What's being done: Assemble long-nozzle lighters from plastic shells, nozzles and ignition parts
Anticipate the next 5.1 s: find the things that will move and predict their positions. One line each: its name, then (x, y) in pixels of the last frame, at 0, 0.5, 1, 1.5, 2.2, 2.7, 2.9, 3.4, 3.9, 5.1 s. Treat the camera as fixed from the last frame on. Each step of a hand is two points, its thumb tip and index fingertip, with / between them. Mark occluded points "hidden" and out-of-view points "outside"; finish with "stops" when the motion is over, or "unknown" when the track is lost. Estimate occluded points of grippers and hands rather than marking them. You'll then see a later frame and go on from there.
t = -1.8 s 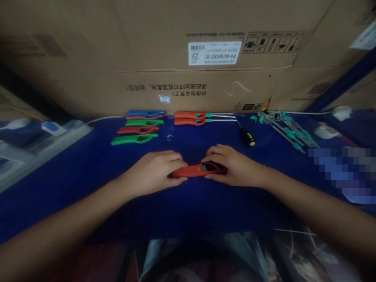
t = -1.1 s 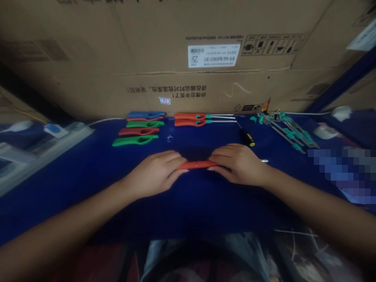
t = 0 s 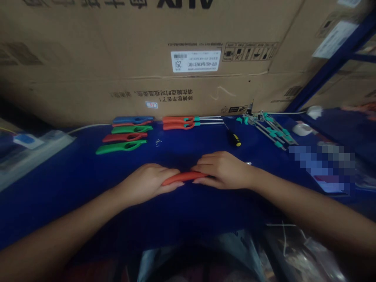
red long-nozzle lighter: (189, 176) (189, 170) (180, 154) (185, 159) (185, 164) (188, 165) (190, 166) (191, 166) (191, 175) (205, 180)
teal nozzle collar: hidden hidden (220, 144) (208, 153) (205, 160) (205, 161) (210, 160) (210, 161) hidden (227, 173)
black and yellow screwdriver: (233, 138) (233, 138) (233, 138) (233, 138) (233, 138) (233, 138) (233, 138) (231, 133) (191, 152) (220, 129)
left hand: (182, 185)/(178, 179) (179, 179)/(178, 171) (167, 164)/(166, 157) (172, 169)/(172, 165) (178, 173)/(171, 179) (178, 170)/(178, 169) (179, 174)/(180, 164) (171, 174)/(177, 168) (176, 182)/(179, 176) (189, 195)/(194, 174)
right hand: (196, 184)/(193, 174) (202, 171)/(202, 167) (215, 150)/(211, 143) (209, 155)/(205, 153) (206, 162)/(200, 161) (205, 163)/(204, 163) (209, 164)/(212, 160) (228, 139)/(231, 130) (198, 155)/(188, 147) (222, 115)/(221, 126)

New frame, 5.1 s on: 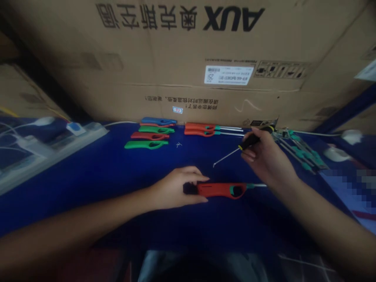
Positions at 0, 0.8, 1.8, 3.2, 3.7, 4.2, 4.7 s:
red long-nozzle lighter: (226, 190) (227, 189) (224, 189) (221, 189) (219, 188) (235, 186) (221, 186)
black and yellow screwdriver: (250, 141) (236, 152) (236, 157) (229, 164) (232, 168) (252, 156) (258, 166)
small screw: (214, 164) (203, 178) (208, 183) hidden hidden hidden hidden
left hand: (207, 202)/(214, 181) (205, 184)/(205, 184) (209, 196)/(210, 192) (206, 201)/(212, 184) (212, 198)/(217, 185) (223, 195)/(227, 184) (220, 190)/(222, 185)
right hand: (251, 127)/(249, 138) (236, 137)/(232, 150) (225, 175)/(239, 135) (221, 181)/(232, 148) (211, 176)/(203, 155) (236, 158)/(216, 141) (222, 175)/(218, 161)

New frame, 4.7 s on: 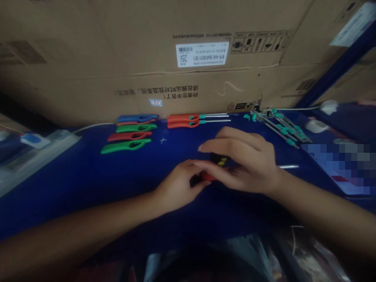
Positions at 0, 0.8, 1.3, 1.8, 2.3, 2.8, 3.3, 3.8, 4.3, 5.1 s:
red long-nozzle lighter: (209, 177) (225, 175) (226, 174) (219, 177) (212, 179) (216, 178) (224, 174) stops
black and yellow screwdriver: (219, 160) (226, 151) (217, 146) (211, 157) (225, 161) (221, 159) (210, 152) (208, 150) (210, 158) (211, 155)
right hand: (203, 168)/(196, 154) (210, 155)/(204, 144) (216, 143)/(201, 122) (209, 161)/(191, 148) (205, 171)/(199, 152) (203, 167)/(199, 147) (214, 149)/(196, 136) (216, 148)/(190, 138) (213, 158)/(192, 152) (218, 151)/(190, 140)

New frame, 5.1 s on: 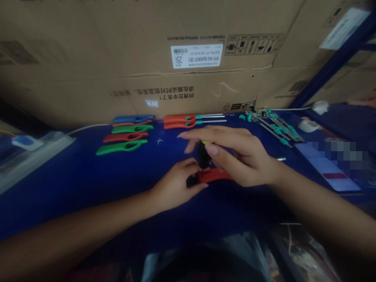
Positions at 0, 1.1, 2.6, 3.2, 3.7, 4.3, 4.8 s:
red long-nozzle lighter: (220, 175) (220, 176) (220, 177) (221, 174) (224, 169) (209, 180) (212, 174)
black and yellow screwdriver: (204, 154) (214, 154) (216, 157) (218, 154) (214, 168) (210, 164) (268, 99)
left hand: (207, 184)/(205, 178) (207, 184)/(207, 176) (207, 183)/(208, 175) (207, 184)/(208, 175) (208, 182)/(211, 174) (208, 183)/(207, 174) (187, 184)/(193, 176)
right hand: (211, 151)/(184, 140) (204, 162)/(196, 150) (200, 173)/(195, 156) (205, 162)/(203, 156) (202, 186)/(193, 166) (200, 177)/(188, 159) (247, 93)/(249, 99)

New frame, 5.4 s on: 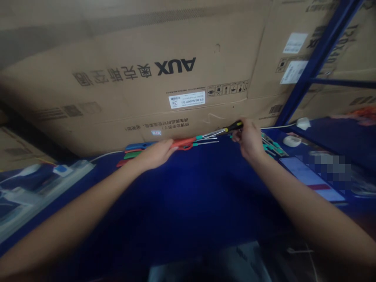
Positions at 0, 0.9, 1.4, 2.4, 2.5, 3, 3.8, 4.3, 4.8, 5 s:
black and yellow screwdriver: (231, 128) hidden hidden (238, 156) stops
green lighter shell half: (130, 169) (130, 169) (138, 168) (172, 191) (174, 188) (180, 175) (180, 181) stops
green lighter shell half: hidden hidden hidden (177, 194) (179, 192) (185, 182) (189, 199) (188, 194) stops
left hand: (177, 149)/(173, 152) (171, 143)/(171, 144) (146, 166)/(143, 162) (183, 196)/(186, 190) (182, 195)/(187, 181) (179, 190)/(180, 169) (180, 188)/(183, 174) (176, 191)/(182, 184) stops
right hand: (241, 112)/(237, 124) (238, 156)/(238, 153) (219, 151)/(224, 151) (192, 196)/(185, 192) (195, 193)/(191, 190) (199, 166)/(200, 167) (205, 188)/(199, 183) (205, 185)/(200, 185) stops

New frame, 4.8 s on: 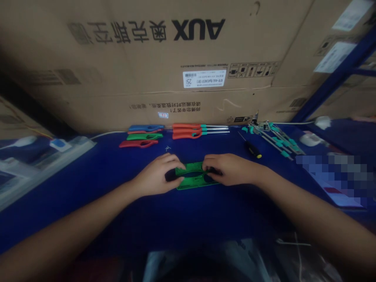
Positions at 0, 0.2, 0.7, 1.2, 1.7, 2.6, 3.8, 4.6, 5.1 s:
green lighter shell half: (193, 168) (192, 168) (199, 165) (198, 166) (181, 166) (184, 164) stops
green lighter shell half: (195, 183) (195, 182) (200, 181) (198, 181) (180, 180) (183, 180) (184, 178) (184, 178) (186, 181)
metal nozzle with ignition parts: hidden hidden hidden (267, 137) (230, 135) (204, 171) (203, 178) (204, 177) (208, 179)
left hand: (182, 178)/(187, 171) (182, 178)/(187, 171) (188, 188)/(193, 177) (185, 187)/(187, 180) (166, 188)/(165, 182) (178, 175)/(182, 173) (179, 176)/(182, 177) (179, 176)/(182, 177) (182, 179)/(186, 179)
right hand: (213, 175)/(208, 175) (211, 176)/(208, 176) (259, 133)/(261, 133) (268, 137)/(270, 135) (227, 135)/(229, 138) (210, 173)/(207, 172) (209, 177)/(212, 181) (209, 176)/(214, 183) (214, 178)/(217, 181)

